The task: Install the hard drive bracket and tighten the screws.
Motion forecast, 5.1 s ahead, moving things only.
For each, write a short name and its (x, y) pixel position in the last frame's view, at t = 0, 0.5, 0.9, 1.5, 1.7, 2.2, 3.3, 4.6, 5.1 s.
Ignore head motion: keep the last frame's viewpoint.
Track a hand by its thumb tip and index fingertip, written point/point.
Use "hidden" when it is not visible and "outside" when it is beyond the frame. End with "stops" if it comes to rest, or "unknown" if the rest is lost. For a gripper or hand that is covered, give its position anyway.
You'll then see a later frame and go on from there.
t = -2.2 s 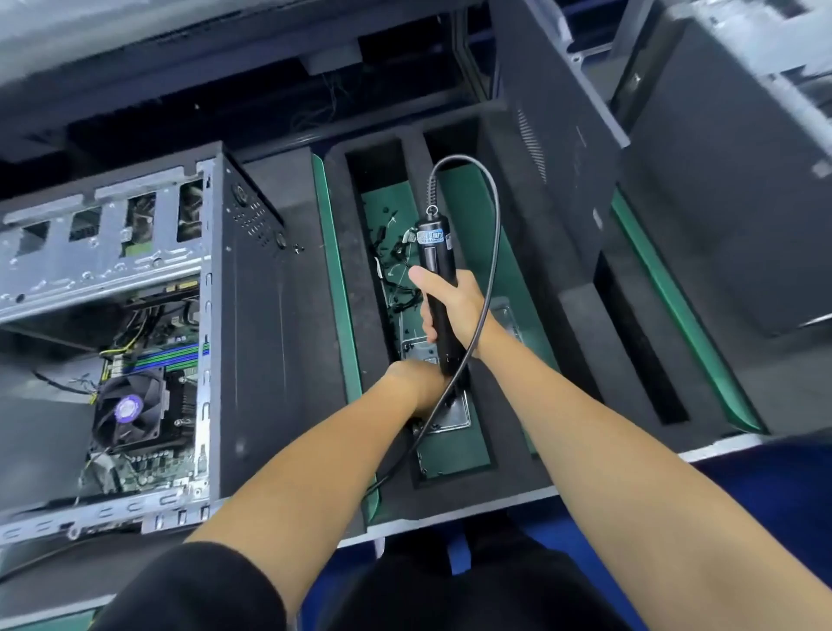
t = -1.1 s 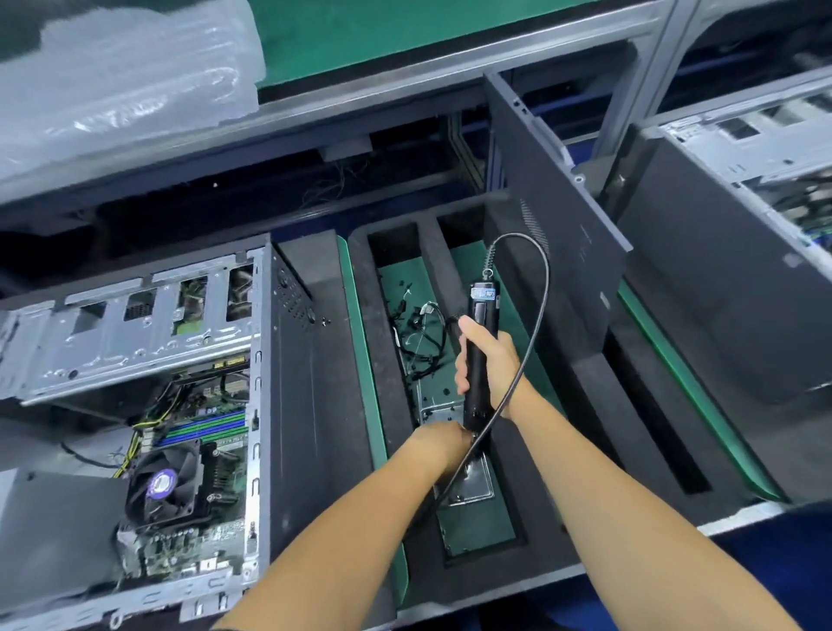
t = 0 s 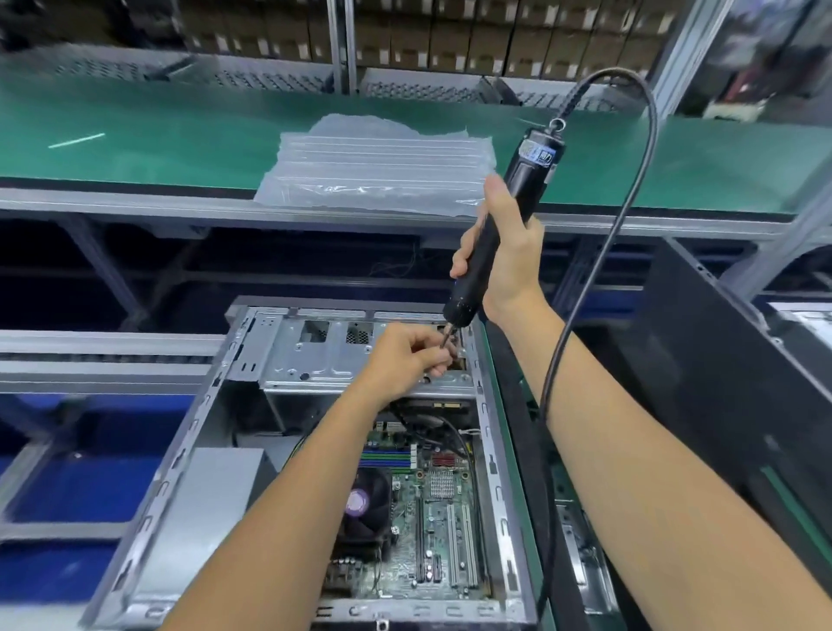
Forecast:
black corded electric screwdriver: (497, 237) (490, 241) (515, 242) (485, 269) (485, 273) (500, 274) (494, 281) (676, 427) (544, 454)
small screw: (442, 345) (451, 343) (456, 341) (463, 366) (464, 370) (468, 372) (466, 374) hidden hidden
left hand: (443, 355)/(449, 359) (444, 346)/(458, 348) (449, 344)/(463, 343) (454, 362)/(461, 363) (455, 372)/(462, 373) (465, 372)/(464, 372) (463, 374)/(459, 375) (604, 369)/(590, 380) (562, 321)/(556, 325)
right hand: (480, 183)/(479, 232) (476, 193)/(477, 236) (508, 188)/(502, 233) (458, 236)/(466, 271) (457, 243)/(462, 281) (470, 242)/(479, 275) (460, 260)/(468, 289) (627, 379)/(634, 400) (516, 390)/(508, 423)

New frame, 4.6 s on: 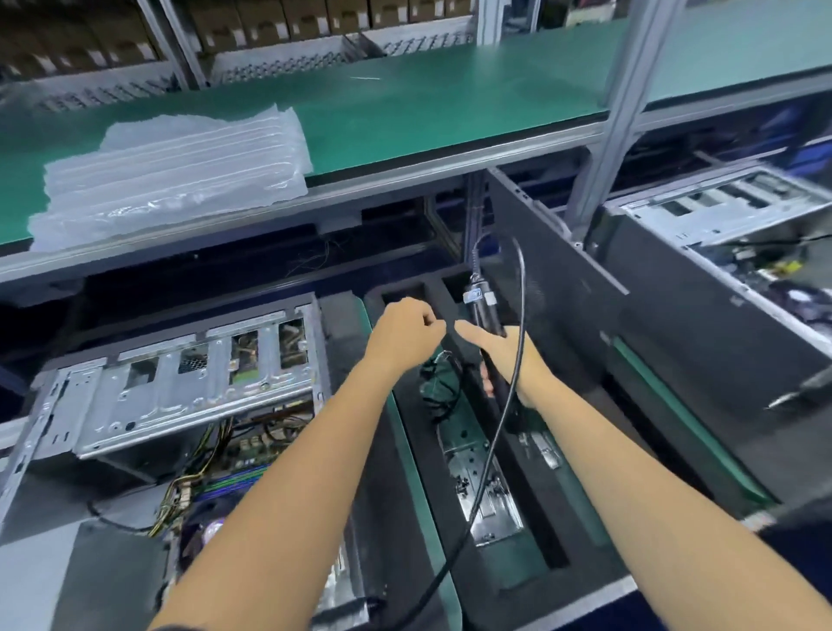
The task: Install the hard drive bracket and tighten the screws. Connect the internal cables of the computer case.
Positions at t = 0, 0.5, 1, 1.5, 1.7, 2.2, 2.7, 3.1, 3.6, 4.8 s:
black corded electric screwdriver: (495, 358) (406, 418) (377, 456) (386, 469) (386, 469) (386, 469) (409, 437) (398, 432) (373, 425) (379, 432)
black SATA cable with white label: (442, 384) (442, 384) (442, 384) (447, 362) (438, 364) (432, 366) (437, 385) (437, 379) (439, 382) (438, 347)
left hand: (436, 320)/(424, 334) (383, 285)/(382, 290) (408, 359)/(401, 368) (418, 345)/(414, 357) (421, 343)/(421, 354) (425, 355)/(424, 353) (415, 398)/(414, 359) (401, 401)/(395, 373) (400, 419)/(399, 393) (451, 374)/(440, 371)
right hand: (453, 323)/(476, 339) (367, 364)/(384, 394) (371, 412)/(378, 403) (411, 389)/(413, 397) (445, 354)/(449, 346) (447, 364)/(442, 352) (440, 355)/(444, 352) (458, 340)/(454, 341) (456, 346)/(451, 350) (455, 296)/(443, 293)

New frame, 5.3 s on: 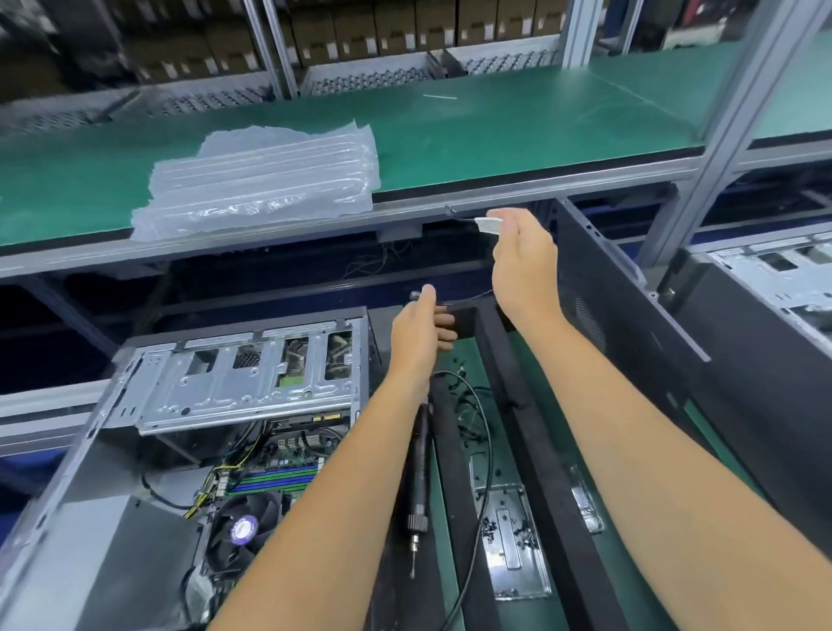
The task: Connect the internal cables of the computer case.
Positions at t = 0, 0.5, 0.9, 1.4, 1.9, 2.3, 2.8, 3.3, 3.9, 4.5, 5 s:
black SATA cable with white label: (476, 289) (318, 409) (304, 454) (300, 484) (313, 545) (304, 517) (303, 513) (304, 517) stops
left hand: (430, 290)/(445, 308) (246, 302)/(278, 335) (252, 375)/(267, 390) (284, 417)/(288, 427) (285, 449)/(287, 461) (309, 446)/(317, 437) (314, 441)/(317, 436) (311, 436)/(317, 441) (312, 430)/(320, 440) stops
right hand: (512, 218)/(485, 216) (302, 317)/(296, 312) (292, 385)/(281, 387) (300, 401)/(299, 397) (314, 448)/(313, 435) (314, 441)/(307, 441) (327, 437)/(318, 442) (321, 437)/(309, 450) (324, 429)/(310, 444) (319, 437)/(308, 446) (321, 436)/(303, 450)

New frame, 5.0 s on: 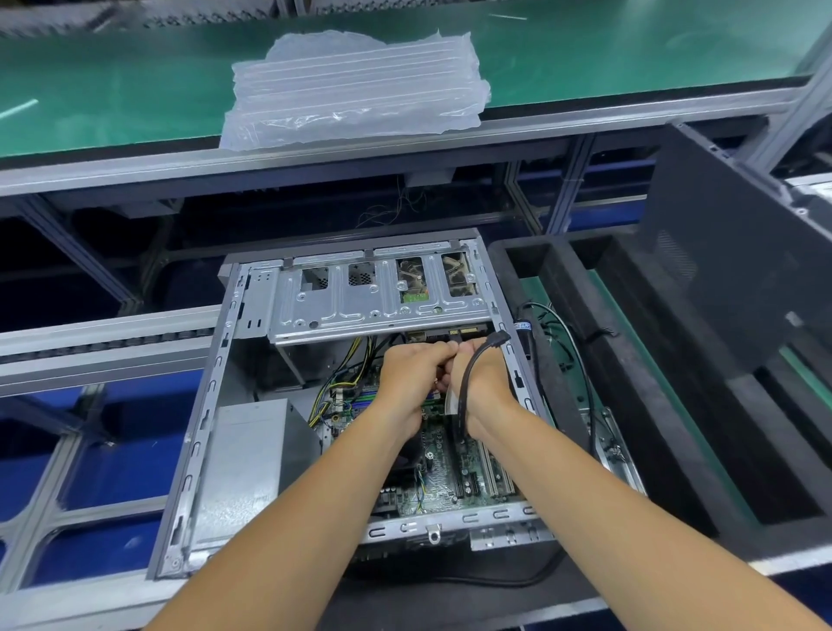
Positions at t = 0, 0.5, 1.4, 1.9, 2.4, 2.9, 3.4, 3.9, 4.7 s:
black SATA cable with white label: (459, 422) (462, 420) (461, 419) (441, 429) (454, 420) (457, 419) (454, 416) (465, 409) (479, 413)
left hand: (456, 346)/(460, 357) (455, 343)/(458, 356) (455, 344)/(458, 357) (427, 333)/(442, 351) (443, 353)/(449, 368) (459, 353)/(464, 354) (455, 350)/(462, 352) (457, 339)/(465, 359) (457, 342)/(475, 351)
right hand: (457, 348)/(453, 358) (458, 345)/(452, 353) (460, 350)/(456, 359) (455, 352)/(454, 359) (455, 351)/(453, 370) (463, 365)/(450, 373) (459, 349)/(441, 365) (451, 340)/(444, 368) (503, 291)/(488, 298)

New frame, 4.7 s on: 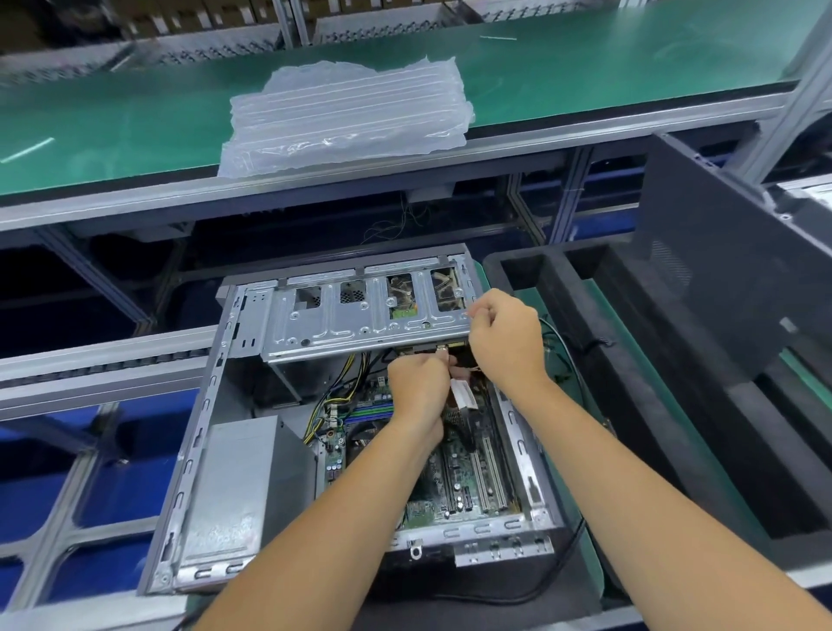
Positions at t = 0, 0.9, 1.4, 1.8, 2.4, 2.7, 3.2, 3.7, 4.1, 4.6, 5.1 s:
black SATA cable with white label: (467, 427) (345, 412) (423, 428) (414, 384) (475, 449) (466, 442) (468, 442) (466, 434) (464, 435) (468, 442) (455, 429)
left hand: (445, 357)/(462, 365) (286, 293)/(299, 296) (390, 368)/(417, 364) (437, 366)/(431, 380) (456, 365)/(462, 384) (447, 355)/(458, 371) (445, 355)/(458, 369) (446, 352)/(459, 369) (439, 348)/(453, 366) (442, 348)/(456, 363) (409, 396)/(393, 406)
right hand: (487, 306)/(474, 312) (419, 336)/(422, 339) (439, 333)/(424, 311) (427, 351)/(421, 330) (476, 306)/(461, 297) (469, 308)/(455, 304) (468, 307)/(454, 306) (468, 307)/(455, 306) (466, 304)/(454, 308) (466, 303)/(457, 311) (468, 307)/(457, 316)

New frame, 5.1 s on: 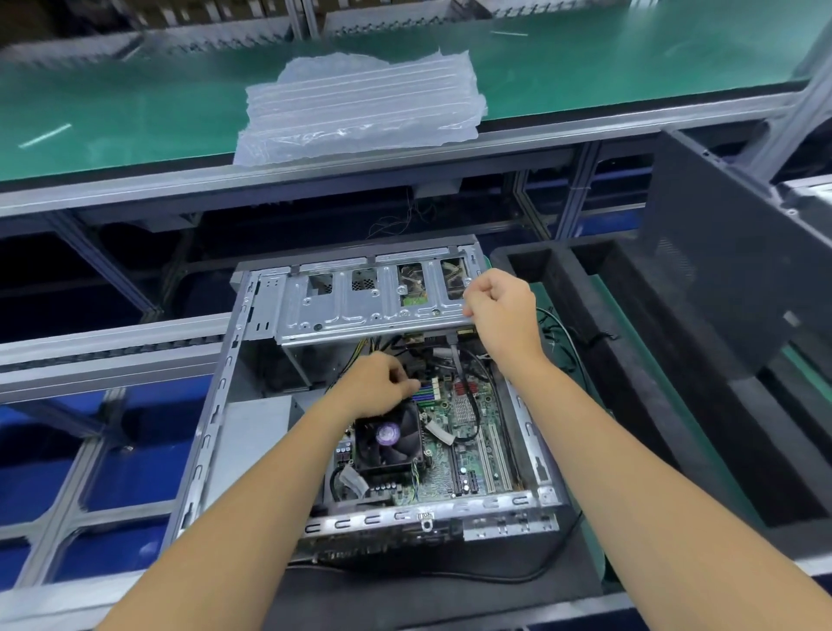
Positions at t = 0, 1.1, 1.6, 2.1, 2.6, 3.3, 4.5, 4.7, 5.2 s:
left hand: (418, 381)/(402, 391) (391, 364)/(389, 357) (387, 359)/(397, 360) (395, 375)/(396, 371) (413, 384)/(412, 385) (449, 384)/(460, 377) (438, 378)/(447, 384) stops

